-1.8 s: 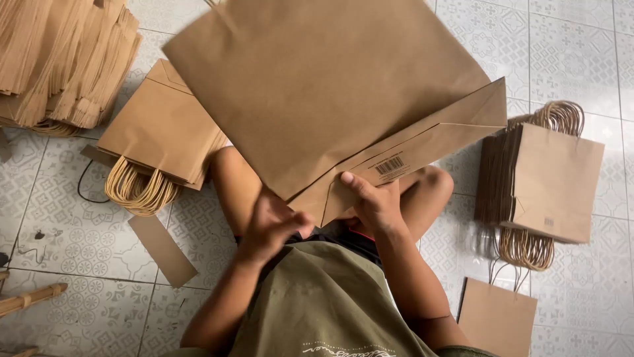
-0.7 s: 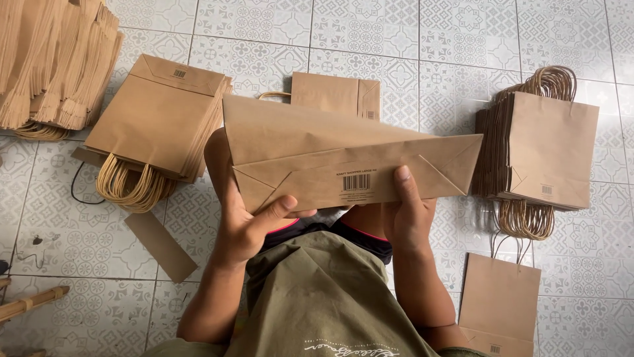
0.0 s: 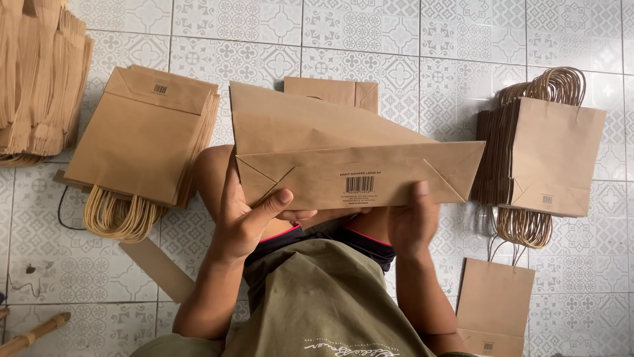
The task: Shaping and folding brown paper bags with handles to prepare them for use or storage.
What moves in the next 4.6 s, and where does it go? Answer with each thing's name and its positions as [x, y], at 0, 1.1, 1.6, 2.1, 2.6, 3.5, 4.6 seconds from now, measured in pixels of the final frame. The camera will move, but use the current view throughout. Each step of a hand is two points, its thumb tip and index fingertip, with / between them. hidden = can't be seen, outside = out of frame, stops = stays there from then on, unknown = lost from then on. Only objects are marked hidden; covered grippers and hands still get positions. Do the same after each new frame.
brown paper bag with handles: [342, 154] [320, 116] [327, 119] [344, 138] [338, 150] [330, 152] [346, 154]
left hand: [287, 191]/[265, 138] [267, 150]/[246, 110] [274, 153]/[254, 111] [319, 182]/[317, 152] [282, 167]/[292, 160] [233, 172]/[247, 149] [297, 165]/[297, 165]
right hand: [424, 186]/[421, 175] [433, 156]/[410, 142] [358, 157]/[355, 158] [332, 170]/[330, 183] [423, 160]/[411, 172] [439, 162]/[401, 175] [355, 172]/[346, 172]

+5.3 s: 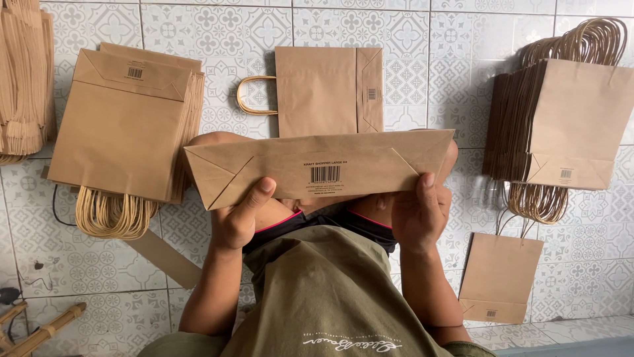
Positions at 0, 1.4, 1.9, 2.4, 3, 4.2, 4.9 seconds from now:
brown paper bag with handles: [322, 171] [348, 114] [349, 124] [346, 126] [383, 84] [373, 84] [378, 201]
left hand: [269, 190]/[255, 154] [301, 221]/[304, 210] [268, 189]/[271, 173] [267, 183]/[276, 173] [300, 161]/[248, 128] [286, 160]/[252, 129] [258, 163]/[264, 175]
right hand: [432, 178]/[401, 179] [405, 173]/[419, 141] [402, 183]/[418, 150] [417, 165]/[419, 145] [396, 147]/[409, 125] [405, 153]/[418, 127] [408, 116]/[418, 100]

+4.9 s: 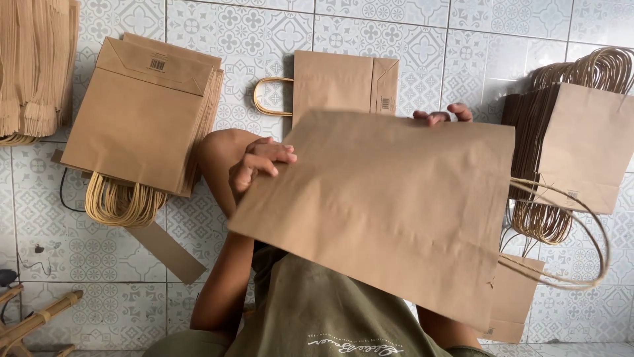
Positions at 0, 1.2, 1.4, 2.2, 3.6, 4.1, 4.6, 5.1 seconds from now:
brown paper bag with handles: [386, 208] [310, 147] [302, 119] [346, 65] [347, 88] [349, 86] [350, 85] [351, 81]
left hand: [274, 163]/[278, 175] [258, 150]/[250, 135] [245, 126]/[235, 118] [257, 55]/[259, 70] [260, 92]/[263, 81] [262, 90]/[265, 81] stops
right hand: [418, 127]/[429, 112] [378, 175]/[371, 166] [395, 164]/[383, 145] [402, 62]/[414, 46] [373, 85]/[394, 61] [370, 82]/[389, 57] [374, 76]/[387, 55] [373, 78]/[389, 52]

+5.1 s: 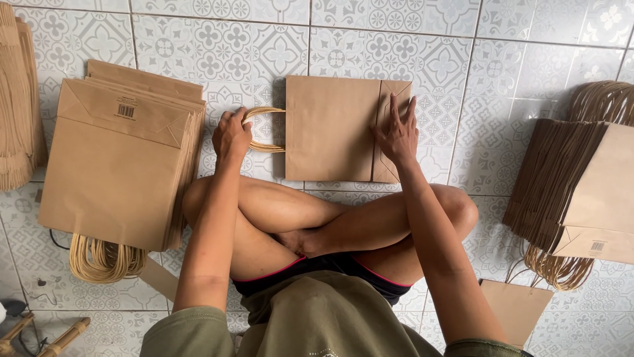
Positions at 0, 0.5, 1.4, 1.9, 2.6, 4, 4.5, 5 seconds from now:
brown paper bag with handles: [346, 129] [342, 125] [360, 124] stops
brown paper bag with handles: [115, 161] [115, 161] [172, 154] [161, 141] [180, 138] [374, 197] [345, 197] [363, 231]
left hand: [247, 123]/[245, 111] [244, 123]/[240, 107] [149, 295]/[128, 282] [147, 278]/[113, 278] [149, 254]/[101, 242] outside/[276, 342] outside outside
right hand: [372, 125]/[394, 93] [369, 123]/[388, 93] [200, 153]/[200, 132] [205, 184]/[205, 159] [200, 123]/[206, 139] outside outside/[494, 343] outside

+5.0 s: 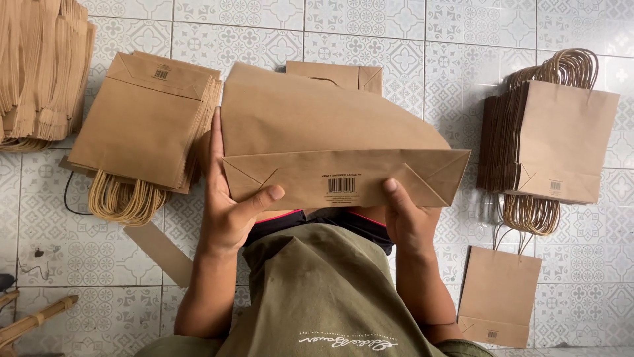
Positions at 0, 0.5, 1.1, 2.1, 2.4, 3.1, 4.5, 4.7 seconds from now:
brown paper bag with handles: [332, 139] [322, 186] [317, 178] [332, 112] [330, 125] [335, 96] [350, 68] [356, 69]
left hand: [281, 189]/[216, 111] [258, 230]/[210, 154] [239, 208]/[197, 146] [266, 144]/[269, 166] [270, 154]/[277, 160] [271, 130]/[269, 108] [348, 170]/[313, 116] [282, 145]/[293, 139]
right hand: [395, 181]/[424, 150] [448, 220]/[428, 202] [449, 215]/[402, 222] [426, 133]/[398, 127] [437, 140]/[420, 131] [420, 155]/[413, 148] [326, 157]/[313, 99] [295, 186]/[295, 118]

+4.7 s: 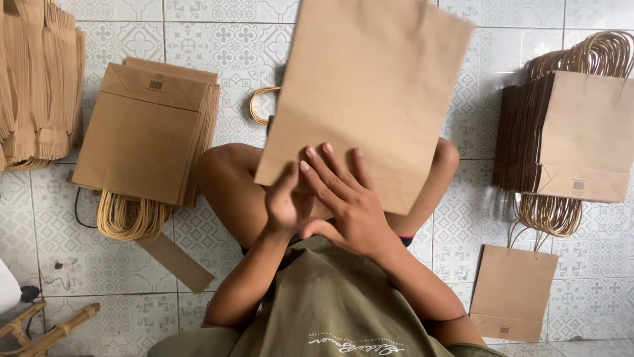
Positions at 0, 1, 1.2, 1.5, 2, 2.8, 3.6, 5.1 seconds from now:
brown paper bag with handles: [365, 99] [313, 142] [306, 143] [329, 141] [331, 189] [331, 186] [296, 120] [341, 132]
left hand: [289, 176]/[300, 169] [238, 170]/[245, 152] [260, 173]/[248, 146] [263, 191]/[261, 173] [273, 177]/[264, 175] [286, 192]/[292, 190] [317, 194]/[301, 144] [300, 157]/[301, 148]
right hand: [303, 240]/[301, 164] [391, 190]/[409, 145] [390, 191]/[416, 140] [387, 197]/[395, 166] [376, 192]/[410, 142] [375, 171]/[409, 146] [321, 212]/[330, 202] [375, 157]/[377, 159]

